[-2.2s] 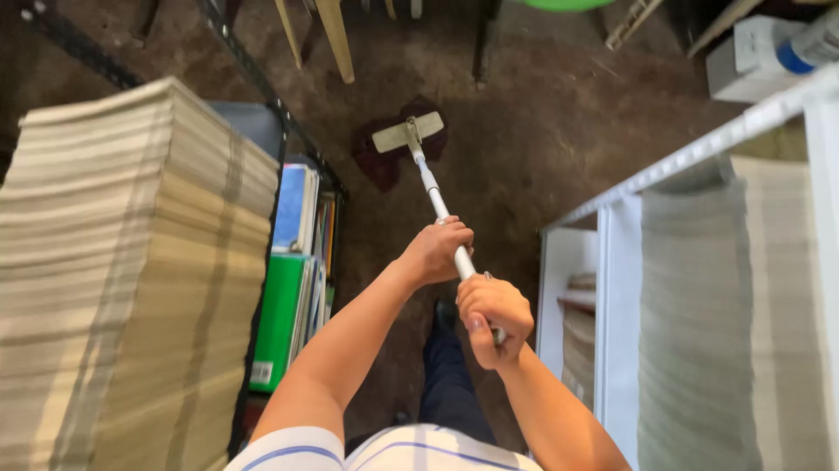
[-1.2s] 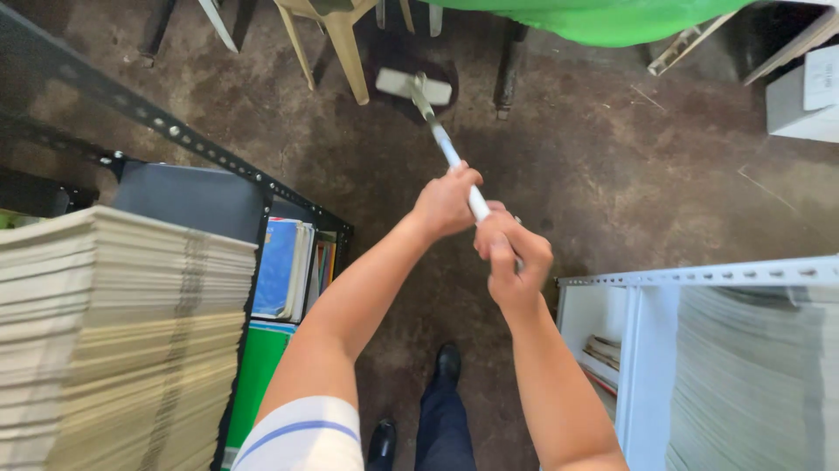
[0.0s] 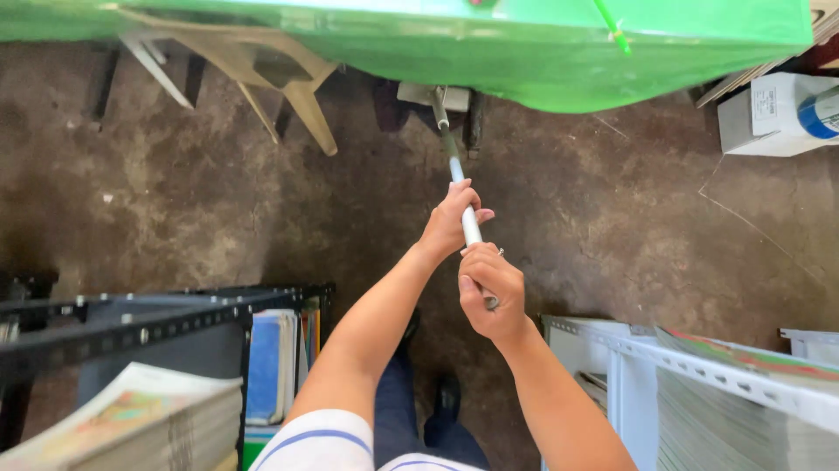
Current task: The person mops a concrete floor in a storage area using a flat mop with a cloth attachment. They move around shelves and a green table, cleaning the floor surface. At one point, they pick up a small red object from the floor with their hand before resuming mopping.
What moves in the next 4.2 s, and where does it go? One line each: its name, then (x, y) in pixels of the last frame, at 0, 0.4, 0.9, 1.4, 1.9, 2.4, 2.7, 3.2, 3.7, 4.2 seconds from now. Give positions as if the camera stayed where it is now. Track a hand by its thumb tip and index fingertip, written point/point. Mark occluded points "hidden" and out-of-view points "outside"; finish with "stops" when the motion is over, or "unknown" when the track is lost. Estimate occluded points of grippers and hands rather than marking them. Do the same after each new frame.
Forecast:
white flat mop with long handle: (456, 170) (472, 131) (464, 304) (447, 255) (438, 194) (561, 461) (603, 399) (602, 132) (652, 163) (629, 157)
dark maroon mop cloth: (413, 107) (394, 78) (374, 218) (377, 188) (411, 113) (485, 369) (603, 332) hidden hidden hidden
left hand: (494, 214)/(477, 209) (532, 181)/(508, 176) (552, 341)/(523, 345) (507, 292)/(487, 298) (464, 248)/(449, 237) outside (602, 420)/(578, 408) (583, 186)/(576, 175) (627, 233)/(610, 218) (600, 203)/(603, 180)
right hand: (461, 269)/(462, 285) (567, 214)/(548, 222) outside (524, 423)/(536, 437) (446, 302)/(447, 322) outside outside (613, 198)/(609, 216) (670, 264)/(682, 276) (618, 224)/(625, 233)

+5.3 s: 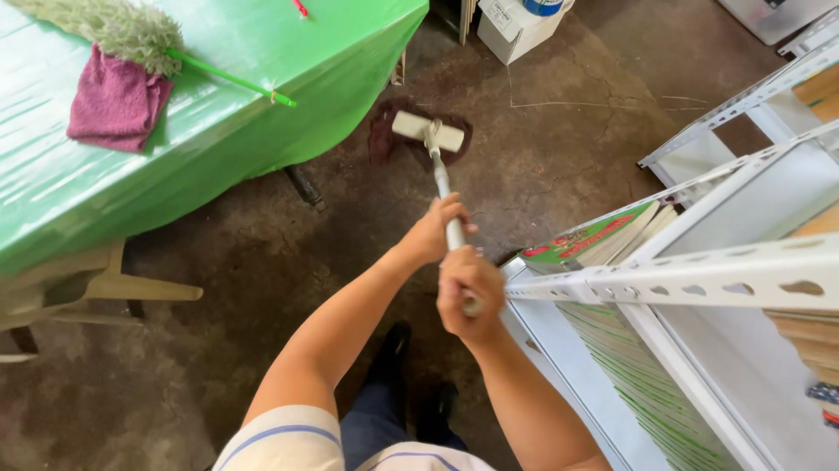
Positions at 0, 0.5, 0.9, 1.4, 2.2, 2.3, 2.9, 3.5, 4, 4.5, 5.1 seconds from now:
white flat mop with long handle: (444, 187) (459, 183) (484, 127) (469, 205) outside outside outside outside outside outside outside
dark maroon mop cloth: (413, 133) (429, 98) (466, 60) (472, 151) outside outside outside outside outside outside outside
left hand: (477, 230)/(466, 225) (499, 273)/(482, 256) (504, 183)/(496, 176) (487, 247)/(468, 243) outside outside outside outside outside outside outside
right hand: (445, 279)/(448, 286) (448, 295)/(449, 325) (467, 186)/(467, 192) (411, 295)/(430, 309) outside outside outside outside outside outside outside

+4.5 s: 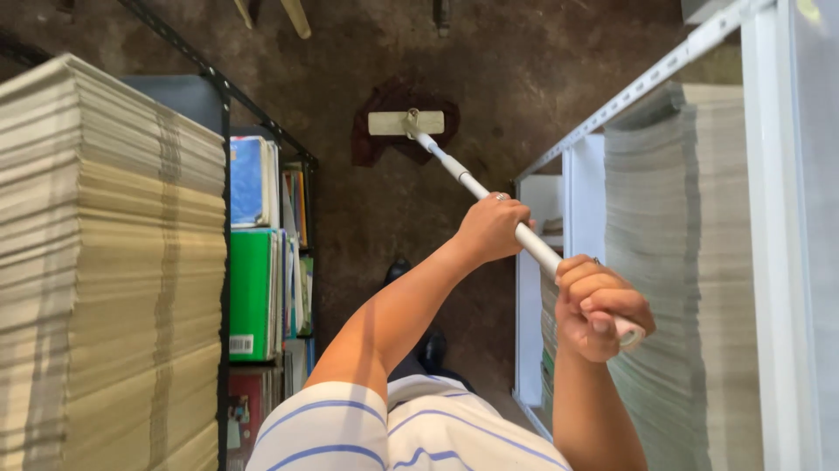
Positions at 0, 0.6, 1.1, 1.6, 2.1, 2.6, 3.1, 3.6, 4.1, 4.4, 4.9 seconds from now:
white flat mop with long handle: (472, 186) (337, 57) (284, 101) (445, 258) (484, 391) outside outside outside outside outside outside
dark maroon mop cloth: (400, 120) outside (200, 22) (360, 179) (430, 309) (287, 441) outside outside outside outside outside
left hand: (525, 223)/(517, 228) (404, 108)/(393, 121) (326, 161)/(339, 133) (479, 285)/(498, 267) (518, 396)/(519, 399) (414, 460)/(403, 459) outside outside outside outside outside
right hand: (601, 318)/(584, 312) (380, 108)/(397, 135) (338, 159)/(341, 164) (543, 409)/(536, 410) outside outside outside outside outside outside outside

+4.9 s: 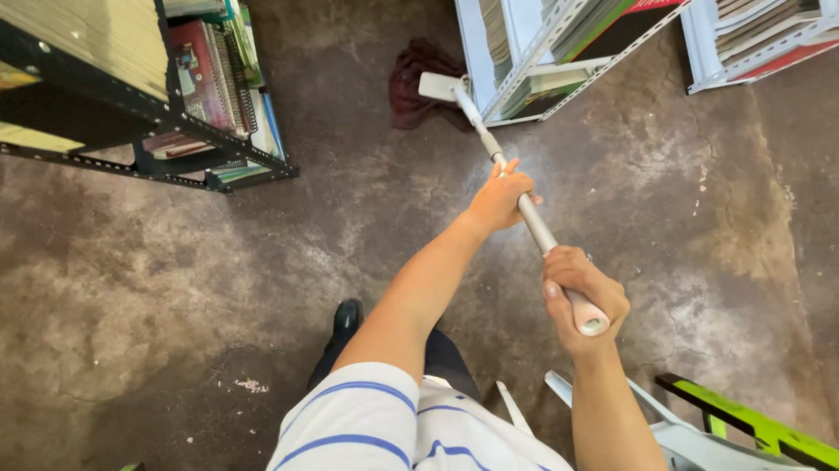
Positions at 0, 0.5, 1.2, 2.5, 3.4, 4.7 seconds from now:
white flat mop with long handle: (497, 156) (367, 234) (406, 293) outside (512, 330) (264, 426)
dark maroon mop cloth: (425, 85) (300, 161) (312, 219) outside (450, 266) (106, 463)
left hand: (538, 205)/(524, 199) (439, 250)/(431, 250) (468, 306)/(457, 309) (270, 425)/(251, 434) (546, 348)/(538, 344) (366, 349)/(362, 365)
right hand: (550, 278)/(547, 291) (395, 419)/(411, 415) outside outside outside outside

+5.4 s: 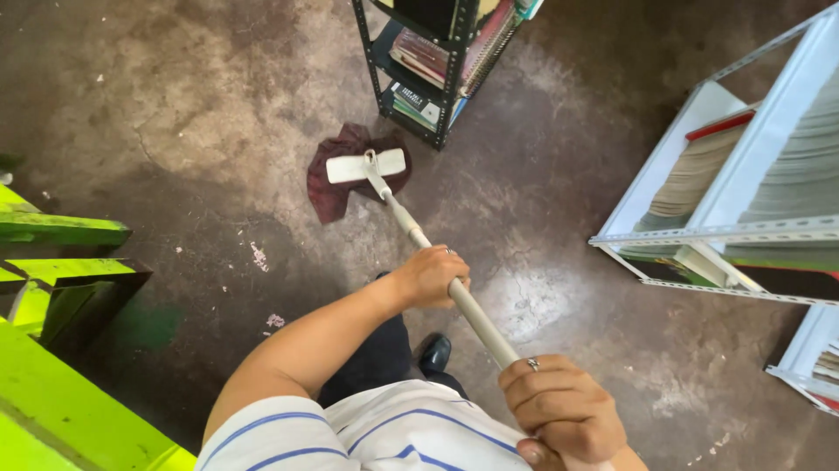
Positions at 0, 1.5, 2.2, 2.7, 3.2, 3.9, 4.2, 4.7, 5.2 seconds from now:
white flat mop with long handle: (417, 235) (381, 373) (649, 313) (615, 397) outside outside outside outside outside
dark maroon mop cloth: (351, 170) (238, 340) (426, 221) (406, 288) (313, 371) (304, 409) (282, 404) (282, 404) (328, 397)
left hand: (463, 282)/(454, 286) (422, 334)/(410, 339) (686, 284)/(675, 293) (636, 340)/(637, 344) outside/(419, 463) outside outside outside outside
right hand: (516, 441)/(548, 443) (535, 415)/(549, 409) outside outside outside outside outside outside outside

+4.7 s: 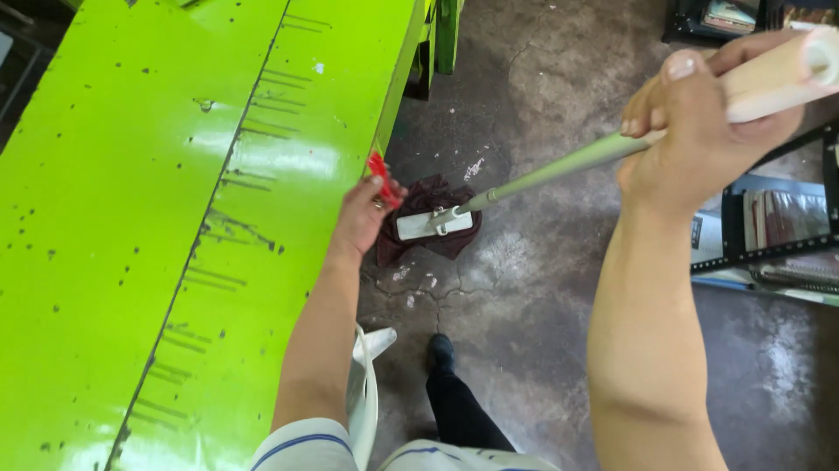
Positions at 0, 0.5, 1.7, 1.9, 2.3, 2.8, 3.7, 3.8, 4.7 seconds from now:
white flat mop with long handle: (570, 164) (584, 447) outside outside outside outside outside outside outside
dark maroon mop cloth: (430, 221) (438, 253) (568, 418) (583, 441) (545, 376) stops
small red packet: (384, 181) (471, 404) outside outside outside outside outside outside outside
left hand: (379, 179)/(389, 172) (459, 381)/(481, 370) outside outside (537, 443)/(545, 443) (485, 462)/(479, 444) outside outside outside
right hand: (694, 62)/(733, 71) (669, 449)/outside outside outside outside outside outside outside outside

